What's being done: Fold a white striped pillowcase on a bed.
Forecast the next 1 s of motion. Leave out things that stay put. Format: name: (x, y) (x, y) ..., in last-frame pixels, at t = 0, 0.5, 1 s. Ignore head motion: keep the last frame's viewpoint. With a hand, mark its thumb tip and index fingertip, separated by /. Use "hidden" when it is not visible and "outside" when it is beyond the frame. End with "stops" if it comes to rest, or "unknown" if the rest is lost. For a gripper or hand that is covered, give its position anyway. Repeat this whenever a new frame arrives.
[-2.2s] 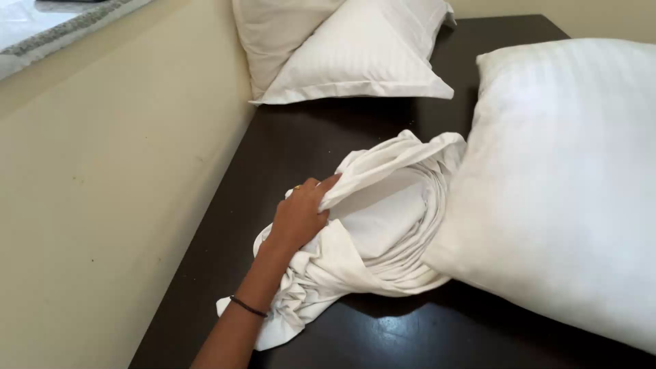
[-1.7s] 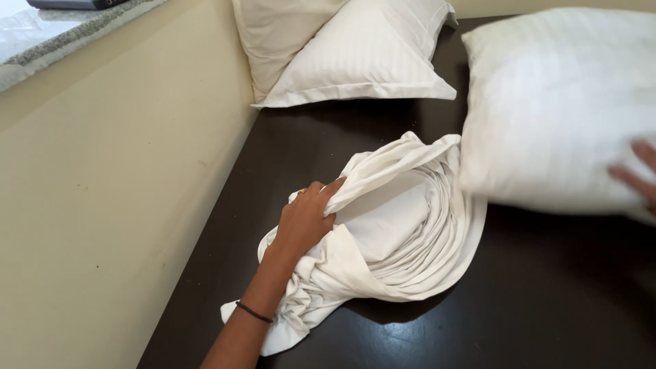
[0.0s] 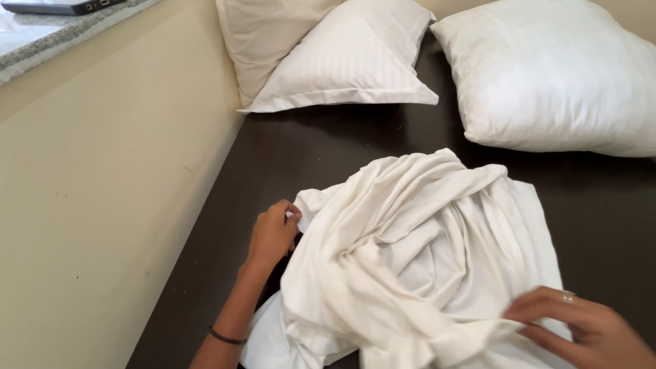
white striped pillowcase: (410, 266) (425, 277) (421, 277)
left hand: (298, 216)/(298, 218) (219, 190)/(213, 187) (262, 221)/(256, 232)

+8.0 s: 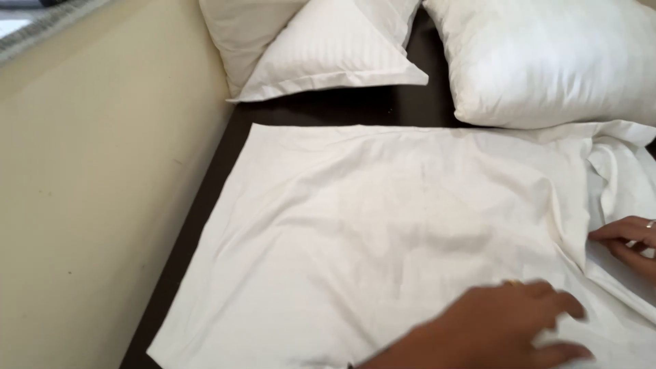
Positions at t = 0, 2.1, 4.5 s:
left hand: (579, 358)/(572, 324) (479, 278)/(473, 233) (334, 200)/(322, 172)
right hand: (608, 239)/(593, 235) (571, 167)/(591, 166) (569, 274)/(569, 237)

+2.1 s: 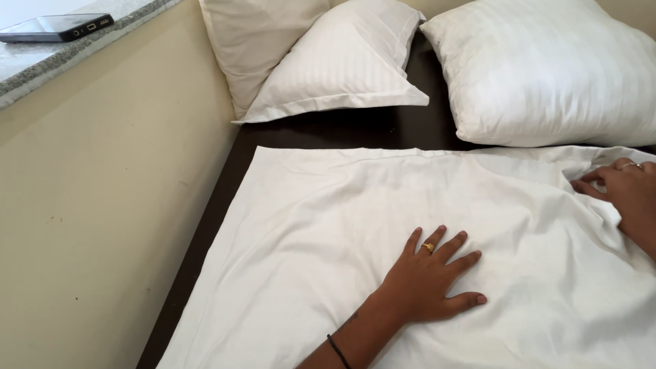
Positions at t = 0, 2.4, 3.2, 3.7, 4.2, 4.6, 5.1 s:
white striped pillowcase: (430, 256) (433, 262) (433, 271) (426, 271) (426, 270) (426, 259) (420, 264)
left hand: (484, 302)/(476, 255) (337, 223)/(324, 194) (307, 202)/(296, 185) (317, 209)/(307, 190) (337, 237)/(321, 206) (340, 210)/(327, 183) (348, 236)/(331, 205)
right hand: (570, 186)/(590, 185) (574, 294)/(573, 256) (603, 177)/(598, 175) (543, 193)/(557, 174) (514, 233)/(523, 202) (498, 202)/(504, 175) (455, 245)/(461, 210)

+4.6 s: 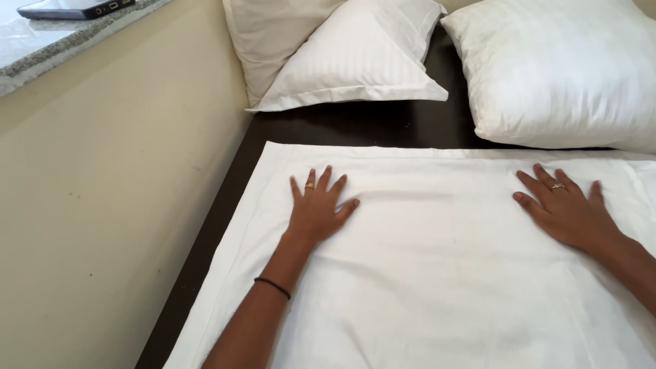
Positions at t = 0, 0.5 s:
left hand: (357, 203)/(344, 176) (364, 229)/(348, 198)
right hand: (517, 203)/(524, 176) (472, 243)/(478, 208)

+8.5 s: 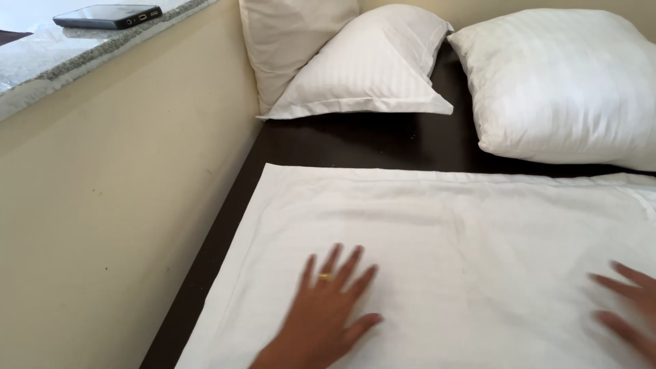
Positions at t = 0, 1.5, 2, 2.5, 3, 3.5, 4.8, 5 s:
left hand: (372, 319)/(361, 269) (434, 228)/(422, 207) (357, 210)/(338, 189) (303, 200)/(283, 184) (317, 207)/(291, 191) (446, 278)/(423, 238) (314, 206)/(293, 189) (304, 205)/(283, 190)
right hand: (580, 313)/(582, 272) (454, 228)/(452, 212) (525, 229)/(533, 205) (597, 211)/(608, 200) (600, 222)/(614, 215) (442, 254)/(439, 217) (572, 230)/(576, 208) (594, 225)/(607, 207)

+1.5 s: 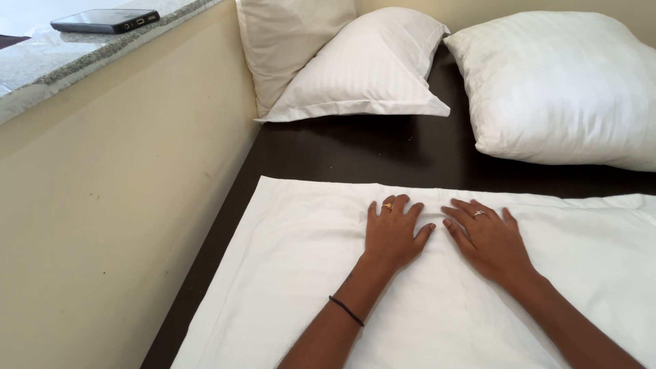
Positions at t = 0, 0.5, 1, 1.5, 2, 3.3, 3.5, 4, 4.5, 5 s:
left hand: (429, 227)/(417, 206) (353, 210)/(333, 190) (299, 201)/(279, 186) (313, 208)/(287, 192) (441, 276)/(418, 237) (310, 207)/(289, 190) (300, 206)/(279, 191) (358, 223)/(335, 204) (409, 255)/(393, 222) (360, 234)/(343, 206)
right hand: (449, 227)/(446, 211) (519, 227)/(526, 203) (590, 209)/(601, 198) (593, 220)/(607, 213) (437, 252)/(433, 216) (566, 228)/(570, 206) (588, 223)/(601, 205) (584, 229)/(599, 215) (477, 270)/(468, 235) (580, 249)/(589, 220)

